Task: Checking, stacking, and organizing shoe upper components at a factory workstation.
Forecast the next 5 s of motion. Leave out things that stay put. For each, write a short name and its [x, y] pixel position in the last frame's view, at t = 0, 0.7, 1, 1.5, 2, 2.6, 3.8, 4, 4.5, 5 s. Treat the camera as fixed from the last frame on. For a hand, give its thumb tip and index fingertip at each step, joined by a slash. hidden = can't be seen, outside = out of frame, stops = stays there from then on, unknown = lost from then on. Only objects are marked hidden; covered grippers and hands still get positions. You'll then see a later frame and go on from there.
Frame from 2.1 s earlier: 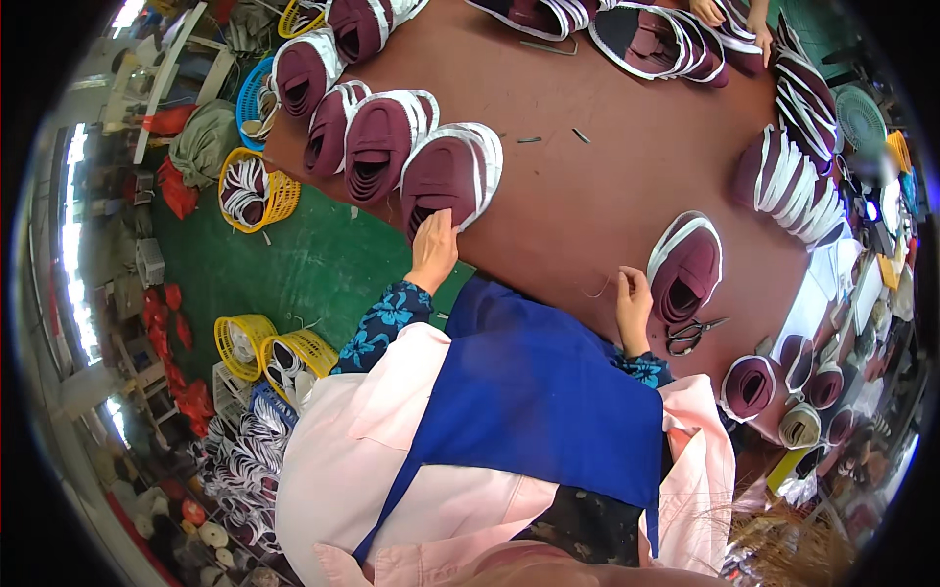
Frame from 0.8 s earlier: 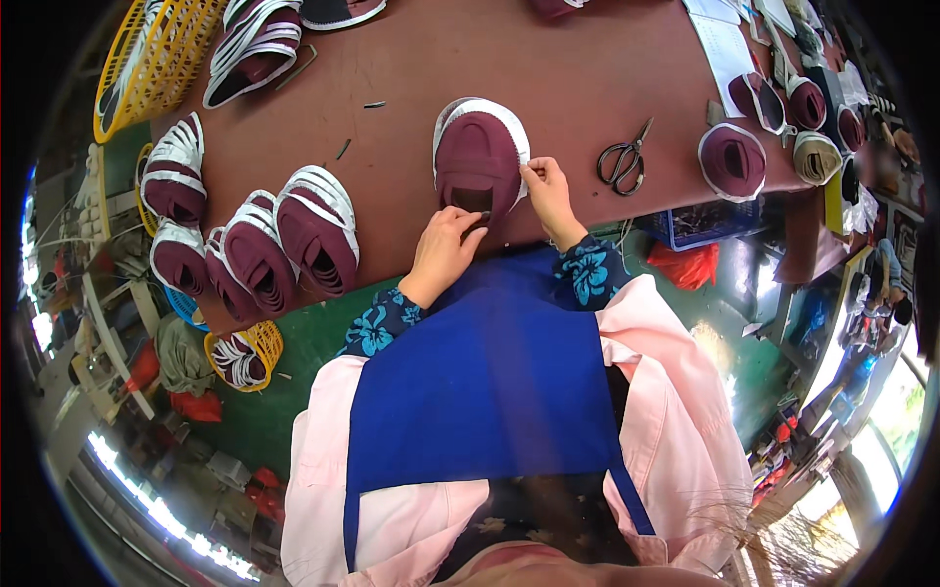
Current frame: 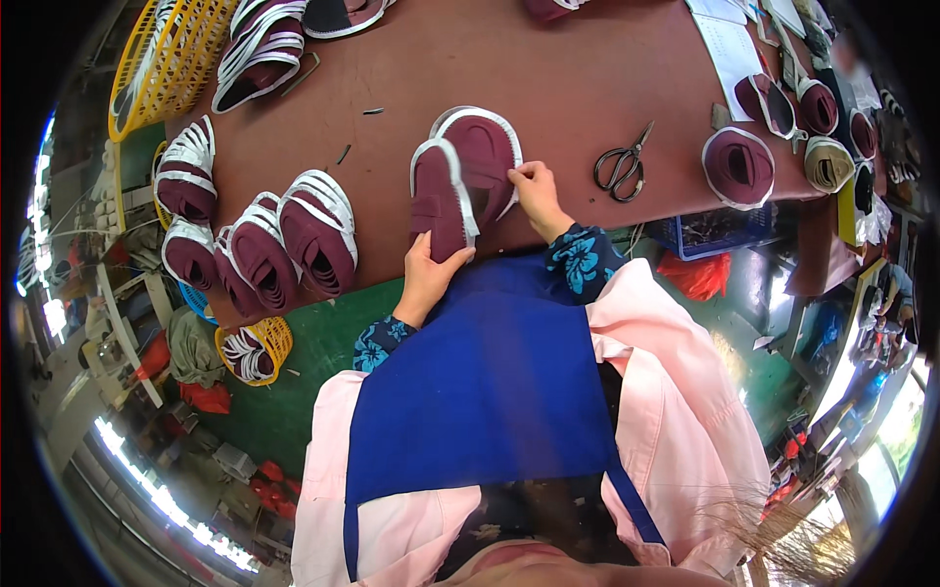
small stack of maroon shoe uppers: [464, 176] [448, 190] [432, 203] [418, 207] [238, 178] stops
stack of maroon shoe uppers: [258, 62] [258, 62] [258, 62] [258, 62] [258, 62] [276, 57] [431, 165] stops
stack of maroon shoe uppers: hidden hidden hidden hidden hidden hidden [570, 100] [587, 128] [643, 94] [643, 94]
stack of maroon shoe uppers: [347, 15] [347, 15] [347, 15] [347, 15] [347, 15] [347, 15] [347, 15] [347, 15] outside [391, 7]
left hand: [471, 251]/[456, 232] [448, 241]/[435, 229] [401, 249]/[397, 231] [420, 225]/[405, 205] [264, 196]/[252, 193] [311, 45]/[305, 47] [415, 218]/[426, 213] [390, 210]/[395, 211] [362, 68]/[357, 59] [392, 10]/[400, 23]
right hand: [512, 174]/[519, 172] [485, 198]/[516, 177] [491, 197]/[487, 192] [461, 156]/[439, 171] [392, 142]/[394, 148] [320, 4]/outside [555, 175]/[570, 158] [565, 188]/[592, 176] outside [447, 19]/[452, 17]

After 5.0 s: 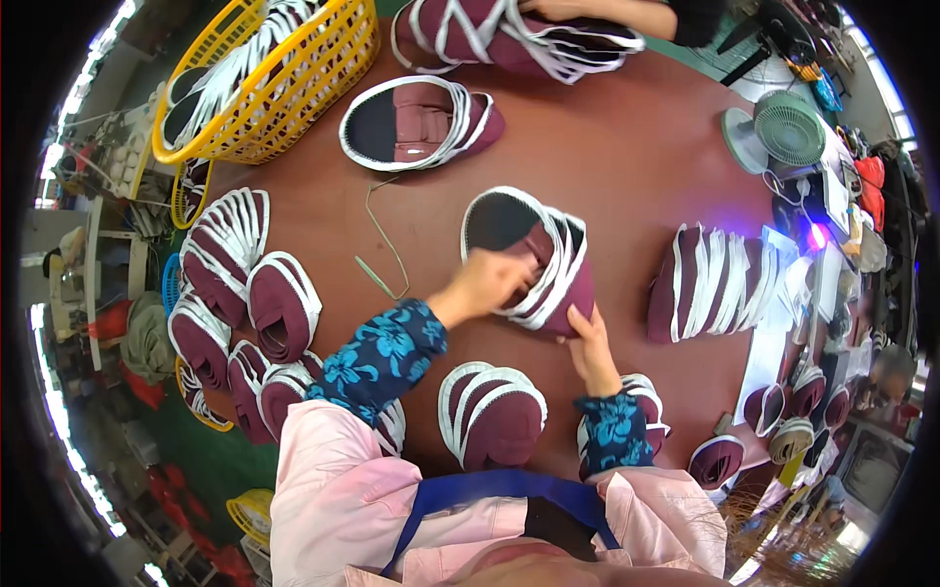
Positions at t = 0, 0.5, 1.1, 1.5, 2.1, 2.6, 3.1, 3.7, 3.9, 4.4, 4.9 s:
stack of maroon shoe uppers: [532, 261] [566, 342] [568, 386] [621, 393] [619, 402] stops
stack of maroon shoe uppers: [420, 123] [393, 189] [469, 253] [489, 364] [465, 457] [483, 441] [480, 436] [469, 464] [469, 456] [462, 460] [459, 453]
left hand: [530, 266]/[526, 276] [458, 211]/[432, 176] [493, 288]/[489, 266] [436, 449]/[447, 423] [466, 492]/[451, 468] [439, 482]/[436, 472] [429, 503]/[431, 496] [487, 508]/[472, 489] [435, 507]/[433, 482] [468, 518]/[456, 498] [429, 512]/[421, 484]
right hand: [574, 307]/[573, 290] [565, 405]/[584, 381] [556, 449]/[563, 434] [613, 443]/[632, 426] [506, 463]/[522, 430] [531, 443]/[534, 439] [535, 439]/[531, 439] [521, 475]/[514, 474] [542, 446]/[537, 437] [537, 449]/[538, 447] [542, 430]/[541, 420]

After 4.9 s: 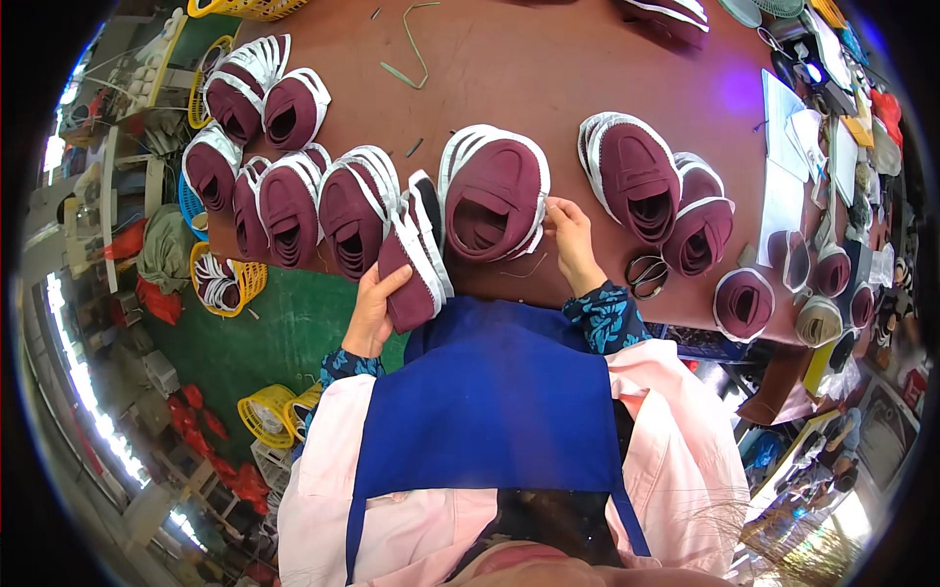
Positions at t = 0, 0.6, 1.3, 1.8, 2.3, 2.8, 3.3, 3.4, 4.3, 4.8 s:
stack of maroon shoe uppers: [478, 155] [478, 155] [478, 155] [479, 188] [494, 196] [490, 201] [487, 208] [480, 206] [463, 207] [457, 209]
stack of maroon shoe uppers: [455, 217] [460, 207] [285, 188] [349, 181] stops
left hand: [412, 271]/[410, 246] [470, 270]/[442, 228] [321, 236]/[284, 221] [371, 243]/[355, 241] [461, 239]/[457, 234] [432, 277]/[418, 278] [464, 280]/[460, 264] [449, 278]/[448, 259] [436, 267]/[427, 250] [447, 277]/[435, 257]
right hand: [549, 207]/[548, 201] [542, 207]/[541, 203] [550, 218]/[557, 214] [544, 206]/[546, 206] [533, 203]/[530, 199] [537, 235]/[537, 236] [515, 226]/[512, 225] [531, 215]/[527, 211] [540, 183]/[537, 177] [531, 182]/[533, 186]

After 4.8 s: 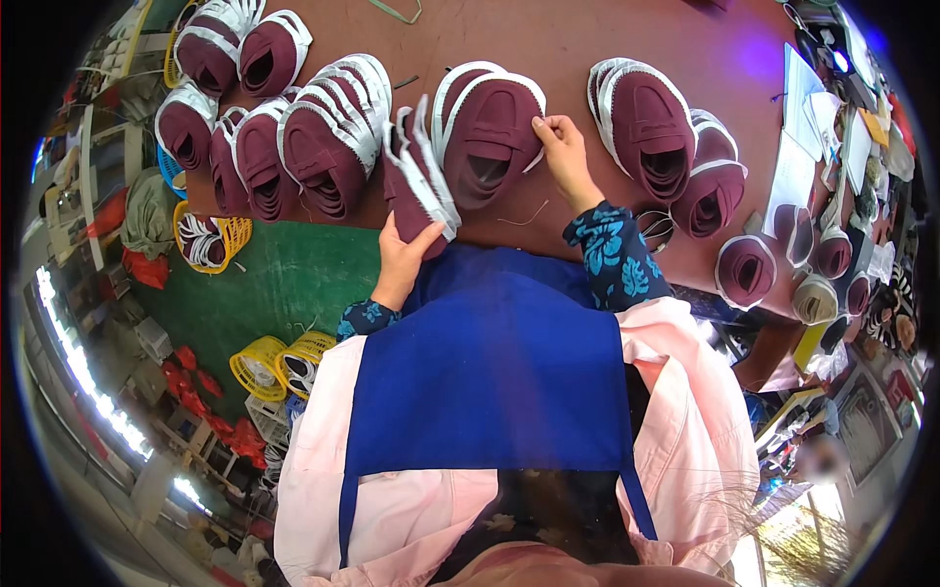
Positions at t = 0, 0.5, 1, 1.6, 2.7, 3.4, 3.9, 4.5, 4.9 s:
stack of maroon shoe uppers: [455, 151] [409, 174] [416, 179] [413, 174] [438, 141] stops
stack of maroon shoe uppers: [643, 128] [643, 128] [643, 128] [643, 128] [619, 122] [555, 147] [547, 154] [536, 162] [548, 160]
left hand: [442, 224]/[429, 202] [415, 216]/[406, 195] [434, 224]/[422, 201] [420, 218]/[408, 195] [448, 198]/[432, 195] [537, 210]/[537, 209] [534, 217]/[533, 200] [507, 220]/[498, 193] [541, 216]/[522, 187]
right hand: [535, 123]/[537, 127] [544, 110]/[540, 109] [528, 121]/[533, 126] [535, 115]/[525, 118] [646, 108]/[662, 103] [587, 185]/[587, 182] [599, 172]/[598, 170] [599, 169]/[598, 170] [592, 179]/[590, 174]

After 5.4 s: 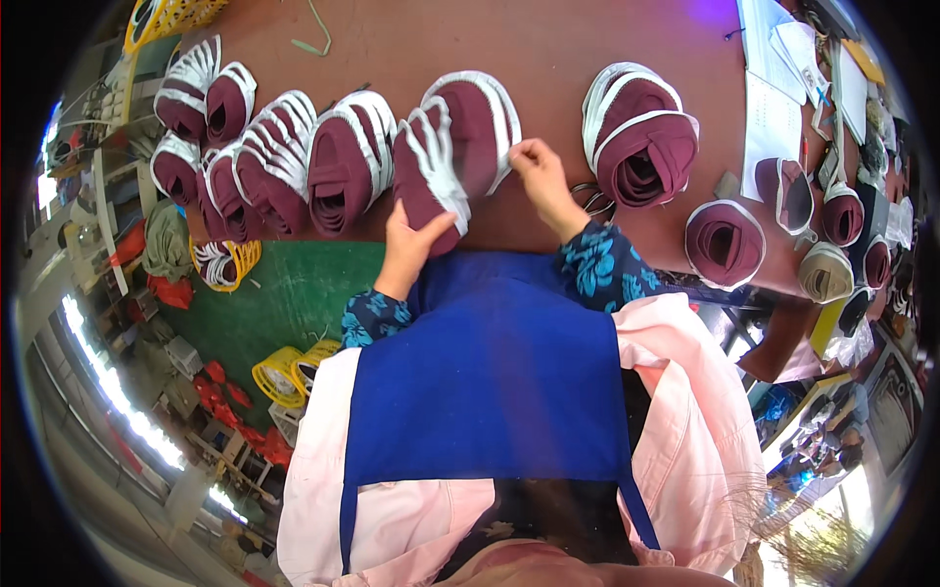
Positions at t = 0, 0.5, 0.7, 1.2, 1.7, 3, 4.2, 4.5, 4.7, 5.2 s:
stack of maroon shoe uppers: [640, 136] [640, 136] [640, 136] [640, 126] [553, 144] [530, 151] stops
stack of maroon shoe uppers: [451, 154] [443, 156] [457, 140] [282, 40] [291, 65] stops
left hand: [449, 215]/[432, 188] [442, 213]/[430, 186] [493, 208]/[466, 176] [318, 80]/[294, 68] [412, 103]/[400, 74] [485, 218]/[487, 204] [496, 221]/[491, 208] [502, 212]/[494, 198] [521, 203]/[516, 190] [507, 197]/[502, 184]
right hand: [509, 158]/[508, 156] [527, 145]/[518, 145] [519, 157]/[512, 154] [601, 164]/[633, 153] [528, 200]/[542, 185] [580, 131]/[580, 127] [559, 158]/[558, 152] [556, 164]/[555, 158] [571, 149]/[569, 148] [641, 163]/[640, 155]

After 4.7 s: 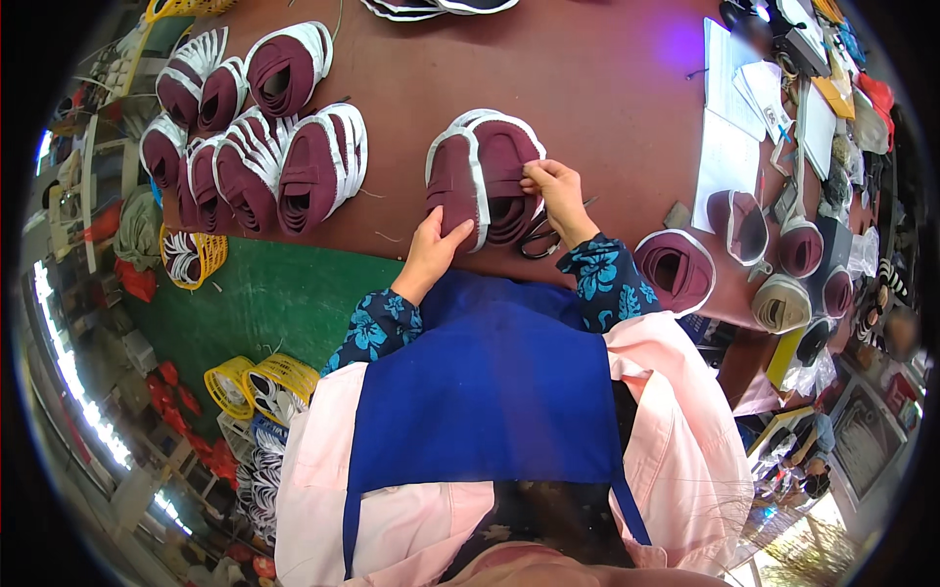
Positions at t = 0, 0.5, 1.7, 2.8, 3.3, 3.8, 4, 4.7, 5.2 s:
stack of maroon shoe uppers: [485, 176] [479, 177] [473, 184] [474, 181] [465, 186] [471, 187] [463, 189] [464, 203] [435, 197]
black-handled scissors: [546, 238] [546, 238] [546, 238] [545, 226] [574, 225] [590, 219] stops
left hand: [471, 220]/[468, 209] [459, 213]/[456, 202] [450, 250]/[443, 233] [451, 243]/[445, 225] [430, 240]/[426, 226] [458, 263]/[448, 240] [446, 261]/[438, 239] [465, 273]/[450, 243] [382, 239]/[386, 222]
right hand: [525, 174]/[524, 173] [594, 193]/[594, 186] [576, 162]/[578, 160] [540, 233]/[548, 217] [580, 199]/[587, 190] [526, 197]/[536, 197] [508, 190]/[512, 191] [531, 197]/[536, 197] [544, 178]/[542, 179]

